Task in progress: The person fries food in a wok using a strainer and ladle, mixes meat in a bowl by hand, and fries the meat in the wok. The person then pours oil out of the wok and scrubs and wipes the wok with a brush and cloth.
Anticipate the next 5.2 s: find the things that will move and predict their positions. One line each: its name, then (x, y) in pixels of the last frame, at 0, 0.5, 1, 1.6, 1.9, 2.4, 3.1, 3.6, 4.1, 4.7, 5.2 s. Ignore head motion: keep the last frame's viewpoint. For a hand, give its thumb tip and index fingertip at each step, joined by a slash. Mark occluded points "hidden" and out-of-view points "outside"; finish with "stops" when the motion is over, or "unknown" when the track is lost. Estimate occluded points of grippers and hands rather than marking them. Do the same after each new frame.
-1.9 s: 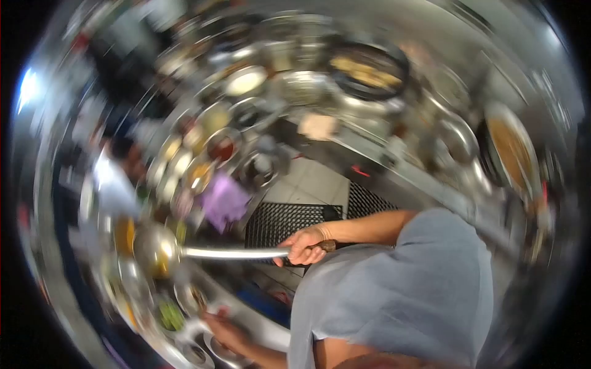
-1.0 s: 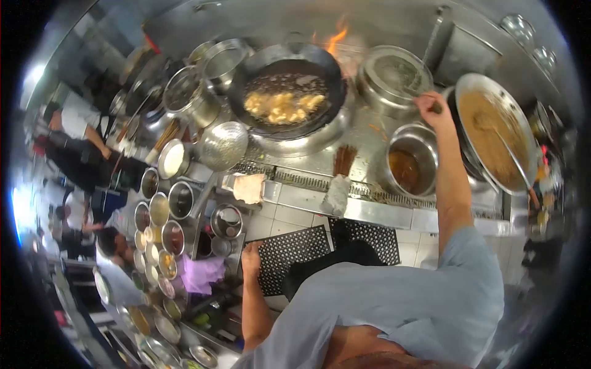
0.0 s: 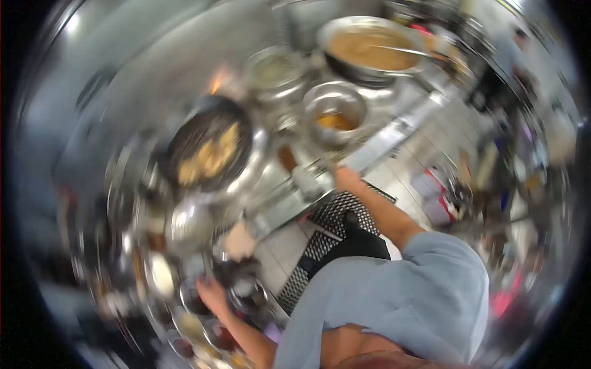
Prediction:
long steel ladle: (307, 143) (305, 141) (289, 126) (295, 136) (280, 110) (241, 154) (250, 141) (269, 140) (228, 164) (190, 261) (206, 252)
perforated steel strainer: (190, 226) (190, 229) (171, 223) (141, 206) (148, 153) (185, 152) (200, 150) (193, 144) (185, 158) (160, 214) (173, 249)
batch of golden fried pieces: (209, 157) (209, 157) (209, 157) (209, 157) (209, 157) (214, 149) (203, 147) (195, 144) (185, 162) (152, 207) (177, 242)
left hand: (210, 277)/(199, 276) (218, 280)/(207, 279) (221, 260)/(213, 264) (200, 265)/(188, 268) (164, 214)/(155, 216) (183, 199)/(182, 202) (202, 192)/(203, 196) (216, 190)/(221, 190) (221, 208)/(225, 213) (204, 261)/(205, 263) (213, 281)/(216, 282)
right hand: (338, 181)/(337, 171) (332, 175)/(333, 169) (315, 171)/(315, 168) (314, 162)/(314, 159) (319, 153)/(317, 147) (271, 194)/(272, 192) (286, 209)/(286, 197) (305, 183)/(301, 181) (289, 190)/(283, 175) (217, 262)/(227, 262) (257, 270)/(256, 262)

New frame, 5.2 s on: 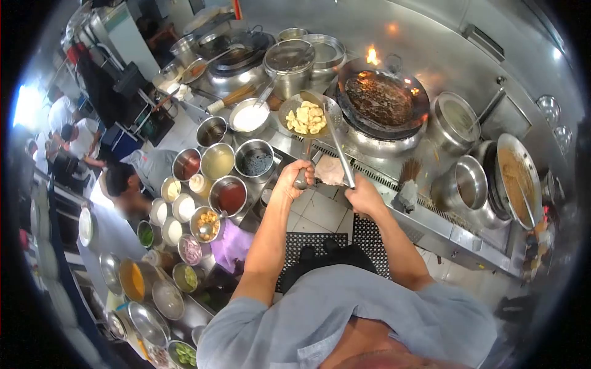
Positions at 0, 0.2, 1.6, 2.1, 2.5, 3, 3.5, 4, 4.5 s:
long steel ladle: (338, 143) (358, 126) outside outside (257, 299) (446, 178) hidden hidden hidden
perforated steel strainer: (309, 116) (312, 118) outside outside (190, 285) (318, 132) (320, 115) stops
batch of golden fried pieces: (306, 118) (312, 120) outside outside stops
left hand: (307, 162)/(306, 165) (317, 166)/(317, 169) outside outside (277, 339)/(263, 340) (323, 200)/(329, 199) (272, 181)/(286, 180) outside outside
right hand: (349, 192)/(352, 188) (374, 182)/(377, 173) outside outside (336, 311)/(328, 311) (439, 239)/(438, 233) (416, 227)/(418, 218) outside outside

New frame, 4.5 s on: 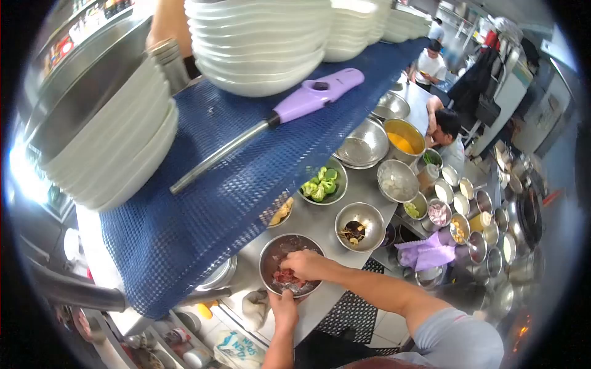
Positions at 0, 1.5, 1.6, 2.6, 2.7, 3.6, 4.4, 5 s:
steel mixing bowl: (292, 265) (499, 351) (499, 351) (393, 321) (361, 310) hidden (290, 252) (290, 252)
batch of sliced meat: (289, 275) (502, 349) (501, 349) (505, 345) stops
left hand: (290, 290)/(278, 275) (492, 353)/(495, 347) (492, 353)/(495, 345) (389, 337)/(389, 324) (357, 331)/(354, 320) outside unknown
right hand: (291, 272)/(286, 269) (509, 350)/(513, 344) (508, 350)/(511, 344) unknown

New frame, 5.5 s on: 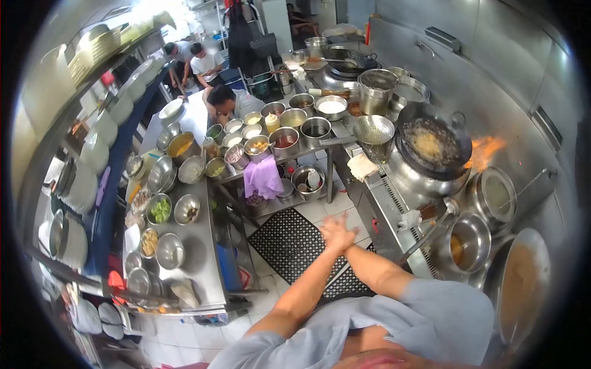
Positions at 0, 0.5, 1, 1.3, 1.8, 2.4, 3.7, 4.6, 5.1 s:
long steel ladle: (428, 235) (428, 235) (428, 235) (428, 235) (428, 235) (428, 235) (428, 235) (426, 245) (452, 218)
left hand: (355, 230)/(341, 214) (288, 222)/(291, 223) (258, 189)/(249, 182) (262, 193)/(265, 193) (258, 181)/(265, 181) (247, 165)/(262, 173) (337, 181)/(341, 187) (343, 187)/(340, 192) (340, 132)/(342, 134)
right hand: (325, 231)/(325, 227) (288, 243)/(287, 241) (283, 207)/(284, 200) (265, 189)/(272, 177) (257, 176)/(258, 180) (259, 185)/(261, 188) (325, 264)/(326, 268) (405, 263)/(418, 263) (406, 223)/(414, 226)

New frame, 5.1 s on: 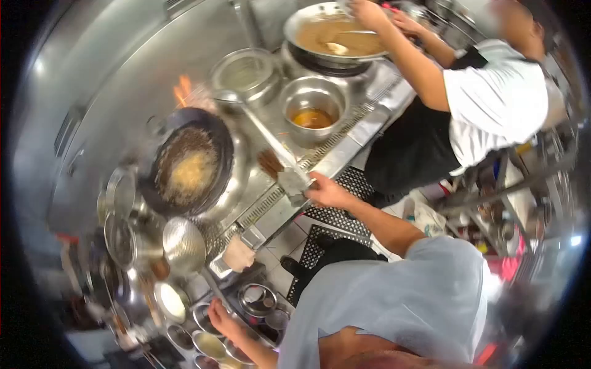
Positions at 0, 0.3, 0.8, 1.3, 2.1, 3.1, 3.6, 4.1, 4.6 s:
long steel ladle: (261, 129) (227, 147) (213, 173) (223, 158) (226, 153) (187, 179) (180, 193) (184, 197) (196, 190)
perforated steel strainer: (184, 246) (184, 246) (184, 246) (173, 249) (155, 177) (161, 171) (152, 184) (151, 185) (146, 181)
batch of sliced meat: (190, 172) (190, 172) (182, 180) (186, 178) (186, 178) (164, 177) (157, 190) (161, 186) (170, 185)
left hand: (217, 302)/(216, 299) (211, 299)/(204, 296) (227, 295)/(215, 296) (217, 275)/(220, 272) (176, 228)/(177, 231) (168, 218)/(168, 223) (164, 227)/(162, 231) (165, 223)/(162, 228) (165, 226)/(167, 227)
right hand: (310, 193)/(308, 182) (258, 203)/(257, 186) (247, 202)/(244, 189) (255, 206)/(252, 190) (262, 209)/(258, 194) (219, 215)/(216, 205) (219, 231)/(212, 219) (218, 233)/(208, 221) (214, 224)/(207, 212)

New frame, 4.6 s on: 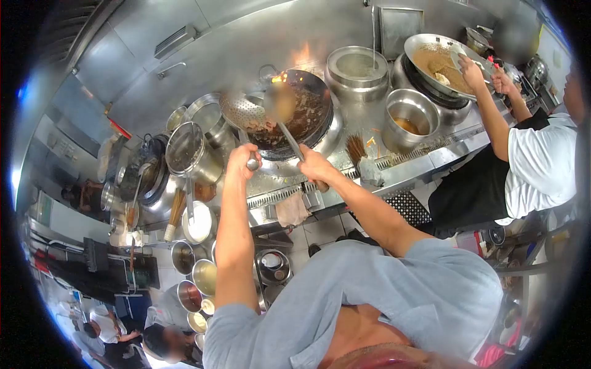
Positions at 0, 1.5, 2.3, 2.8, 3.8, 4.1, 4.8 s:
long steel ladle: (288, 136) (284, 141) (288, 148) (305, 118) (301, 115) (311, 107) (318, 114)
perforated steel strainer: (244, 109) (248, 101) (247, 103) (231, 108) (274, 116) (270, 102) (272, 102)
batch of sliced meat: (261, 125) (283, 116) (283, 116) (283, 116) (276, 114) (271, 103) (265, 105)
left hand: (254, 145)/(255, 146) (254, 161)/(247, 160) (254, 163)/(248, 162) (244, 159)/(237, 159) (271, 125)/(271, 129) (267, 114)/(267, 118) (259, 127)/(259, 130)
right hand: (301, 162)/(298, 152) (307, 181)/(301, 166) (306, 184)/(300, 167) (319, 155)/(318, 140) (310, 153)/(310, 143) (320, 150)/(320, 138) (324, 153)/(323, 144)

